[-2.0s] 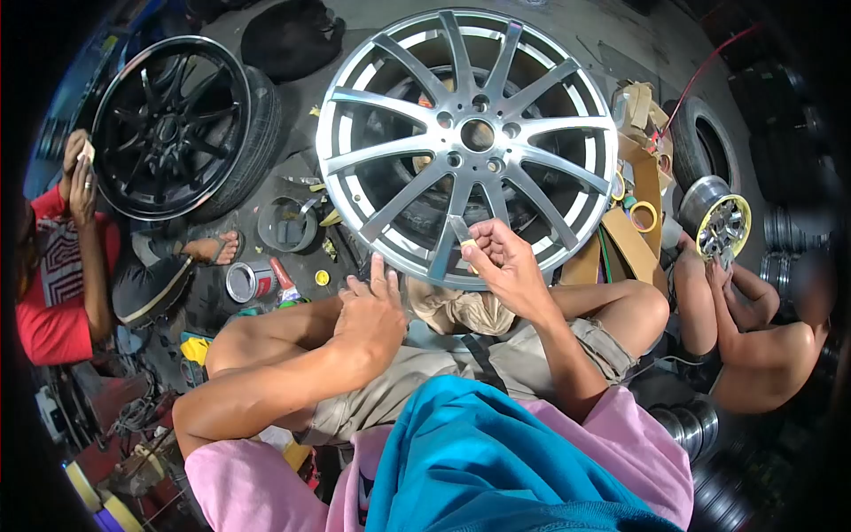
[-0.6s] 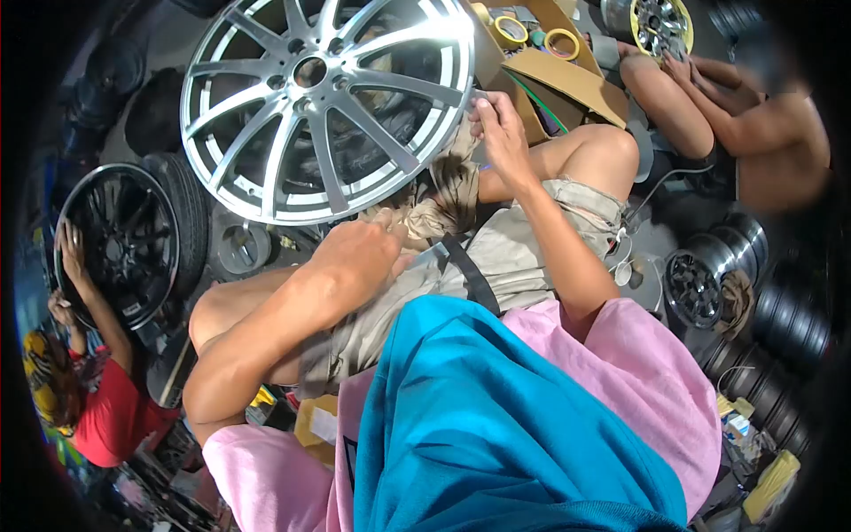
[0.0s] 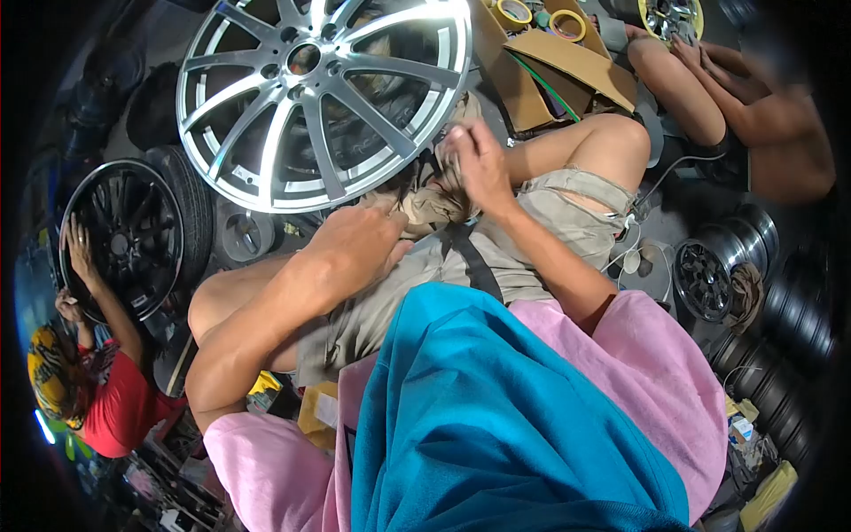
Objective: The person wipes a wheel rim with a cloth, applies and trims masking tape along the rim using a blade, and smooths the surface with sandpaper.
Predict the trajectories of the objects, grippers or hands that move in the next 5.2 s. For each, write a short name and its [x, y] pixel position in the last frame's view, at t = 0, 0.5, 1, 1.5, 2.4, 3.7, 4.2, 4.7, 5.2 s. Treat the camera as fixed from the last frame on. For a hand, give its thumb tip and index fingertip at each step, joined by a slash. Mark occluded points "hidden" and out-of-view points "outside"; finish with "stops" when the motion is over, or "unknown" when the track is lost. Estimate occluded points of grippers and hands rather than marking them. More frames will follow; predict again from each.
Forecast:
metal blade with yellow taped handle: [447, 134] [416, 194] [403, 201] [381, 200] [368, 232] outside outside [171, 143] [202, 160]
left hand: [404, 247]/[397, 223] [409, 269]/[397, 248] [407, 284]/[391, 267] [385, 281]/[383, 281] [320, 224]/[307, 215] [290, 255]/[276, 246] [249, 279]/[249, 274] [270, 274]/[263, 263] [277, 298]/[271, 278]
right hand: [456, 131]/[450, 132] [395, 190]/[395, 184] [384, 197]/[384, 189] [373, 203]/[375, 194] [353, 216]/[348, 221] outside outside [169, 142]/[175, 133] [190, 161]/[206, 155]

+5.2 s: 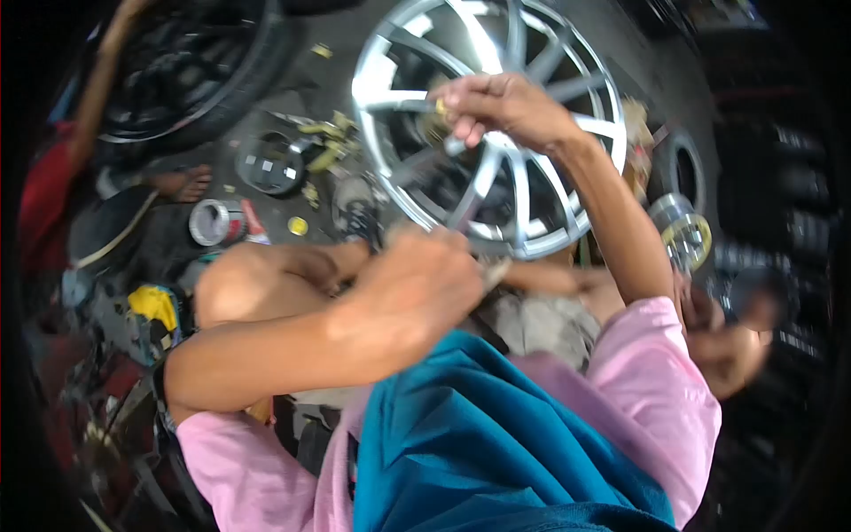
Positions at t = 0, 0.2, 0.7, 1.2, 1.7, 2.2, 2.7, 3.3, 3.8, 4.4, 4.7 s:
metal blade with yellow taped handle: [441, 106] [554, 202] [568, 254] [575, 243] [561, 251] [522, 259] [500, 267] [530, 288] [507, 228] [543, 177] [544, 196]
left hand: [438, 308]/[448, 287] [435, 322]/[450, 307] [453, 319]/[457, 311] [480, 316]/[470, 304] [470, 314]/[465, 303] [476, 317]/[466, 305] [479, 295]/[477, 272] [519, 288]/[502, 278] [479, 299]/[467, 279] [500, 206]/[483, 187] [502, 169]/[483, 151]
right hand: [447, 98]/[435, 101] [559, 194]/[553, 198] [570, 255]/[564, 261] [577, 241]/[569, 246] [560, 250]/[551, 258] [524, 259]/[514, 265] [510, 271]/[501, 272] [529, 293]/[522, 284] [511, 242]/[506, 237] [548, 188]/[541, 180] [550, 204]/[542, 196]

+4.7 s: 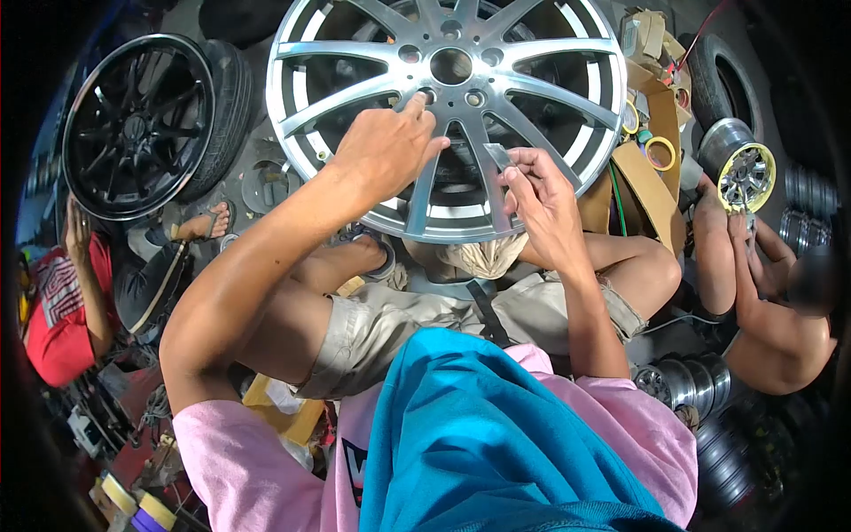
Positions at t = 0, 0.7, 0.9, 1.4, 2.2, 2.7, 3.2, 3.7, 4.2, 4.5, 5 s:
metal blade with yellow taped handle: [503, 161] [493, 116] [490, 128] hidden hidden hidden hidden hidden hidden [472, 283] [471, 264]
left hand: [441, 144]/[415, 129] [444, 127]/[416, 114] [460, 127]/[436, 119] [376, 137]/[355, 136] [316, 253]/[317, 254] [327, 253]/[323, 254] [325, 248]/[322, 250] [320, 241]/[320, 243] [321, 235]/[320, 242] [323, 240]/[323, 246] [295, 136]/[292, 132]
right hand: [510, 170]/[504, 160] [497, 121]/[494, 115] [500, 136]/[495, 132] [464, 178]/[462, 172] [412, 298]/[413, 288] [468, 296]/[463, 282] [468, 289]/[460, 268] [469, 286]/[461, 265] [462, 286]/[460, 275] [462, 285]/[466, 277] [468, 270]/[469, 262]

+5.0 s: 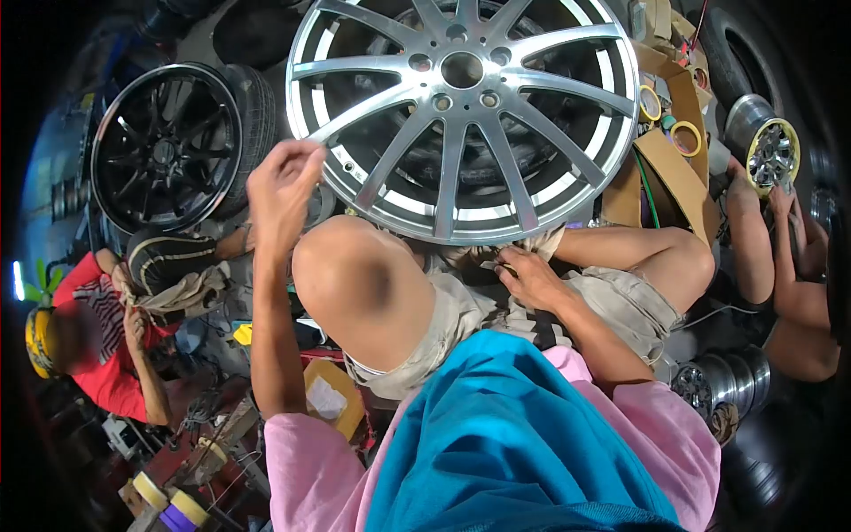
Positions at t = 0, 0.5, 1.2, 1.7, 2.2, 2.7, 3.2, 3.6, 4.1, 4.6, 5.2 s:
metal blade with yellow taped handle: [503, 265] [504, 263] [503, 263] [511, 258] [507, 270] [504, 283] hidden hidden hidden hidden [354, 331]
beige wiping cloth: [532, 247] [532, 247] [532, 247] [532, 247] [532, 247] [532, 247] [532, 247] [532, 247] [532, 247] [532, 247] [496, 261]
thin wooden stick: hidden [424, 93] [429, 90] [434, 87] hidden hidden hidden hidden [471, 189] [448, 164] [278, 138]
left hand: [317, 151]/[314, 147] [409, 91]/[402, 88] unknown
right hand: [500, 271]/[501, 263] [506, 269]/[504, 257] [505, 269]/[503, 258] [509, 266]/[512, 252] [511, 257]/[513, 242] [512, 291]/[516, 279] [448, 315]/[441, 281] [437, 312]/[465, 293] [437, 290]/[443, 293] [426, 273]/[433, 271] [460, 283]/[471, 287]

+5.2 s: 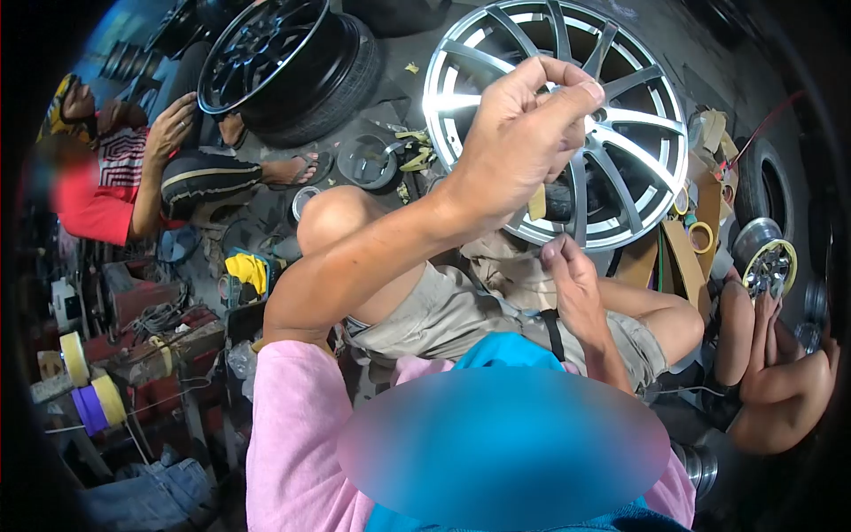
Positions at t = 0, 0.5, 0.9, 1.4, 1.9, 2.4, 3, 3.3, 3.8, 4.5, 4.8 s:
metal blade with yellow taped handle: [537, 199] [503, 140] [500, 138] [466, 132] [466, 126] [465, 123] [451, 130] [459, 134] [440, 139] [428, 151] [431, 154]
beige wiping cloth: [527, 277] [619, 292] [631, 234] [597, 202] [583, 188] [578, 191] [579, 196] [577, 198] [575, 202] [562, 195] [560, 195]
thin wooden stick: [602, 68] [549, 37] [506, 18] [456, 2] [457, 14] [462, 11] [451, 15] [464, 14] [455, 11] [466, 20] [468, 22]
left hand: [597, 89]/[593, 95] [504, 6]/[504, 27] [502, 14]/[509, 28] [453, 25]/[468, 31] [453, 35]/[466, 42] [461, 32]/[465, 37] [450, 35]/[456, 39] [461, 37]/[467, 42] [458, 38]/[456, 40] [466, 45]/[465, 48] [470, 47]/[469, 50]
right hand: [541, 249]/[542, 260] [686, 283]/[671, 291] [633, 236]/[650, 198] [595, 163]/[594, 150] [562, 130]/[556, 120] [560, 131]/[556, 124] [563, 133]/[559, 127] [557, 126]/[553, 121] [565, 115]/[565, 109] [555, 119]/[550, 112] [554, 119]/[549, 111]

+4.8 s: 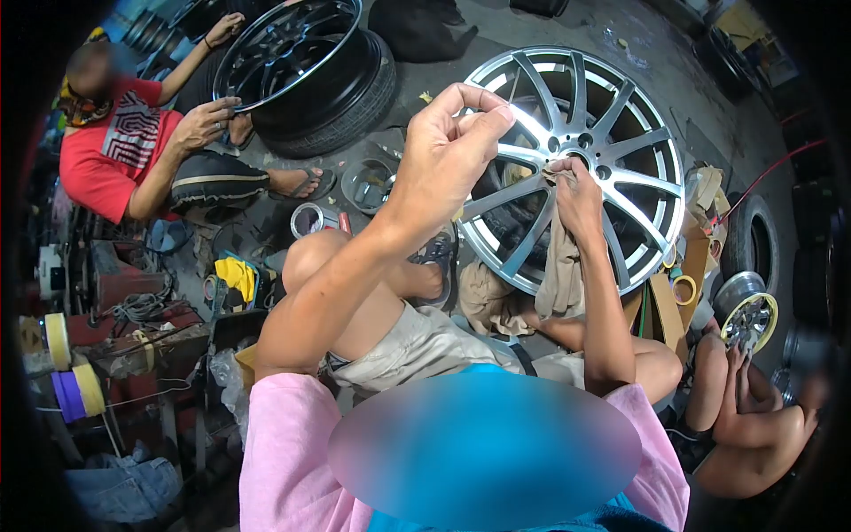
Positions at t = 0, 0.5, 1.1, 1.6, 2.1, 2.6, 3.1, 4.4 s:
metal blade with yellow taped handle: [457, 213] [471, 204] [482, 236] [481, 233] [491, 268] [449, 272] [455, 274] [459, 275]
beige wiping cloth: [560, 253] [537, 321] stops
thin wooden stick: [513, 88] [504, 78] [553, 166] [508, 90] hidden hidden hidden hidden
left hand: [511, 115]/[508, 115] [502, 102]/[502, 108] [544, 158]/[543, 162] [488, 92]/[504, 119] [414, 58]/[423, 73] [256, 69]/[258, 78] [245, 75]/[249, 84] [260, 59]/[258, 70]
right hand: [562, 175]/[558, 166] [482, 321]/[479, 303] [566, 180]/[553, 166] [509, 250]/[506, 241] [496, 297]/[498, 294] [461, 296]/[465, 290] [466, 299]/[470, 290] [469, 302]/[474, 294]

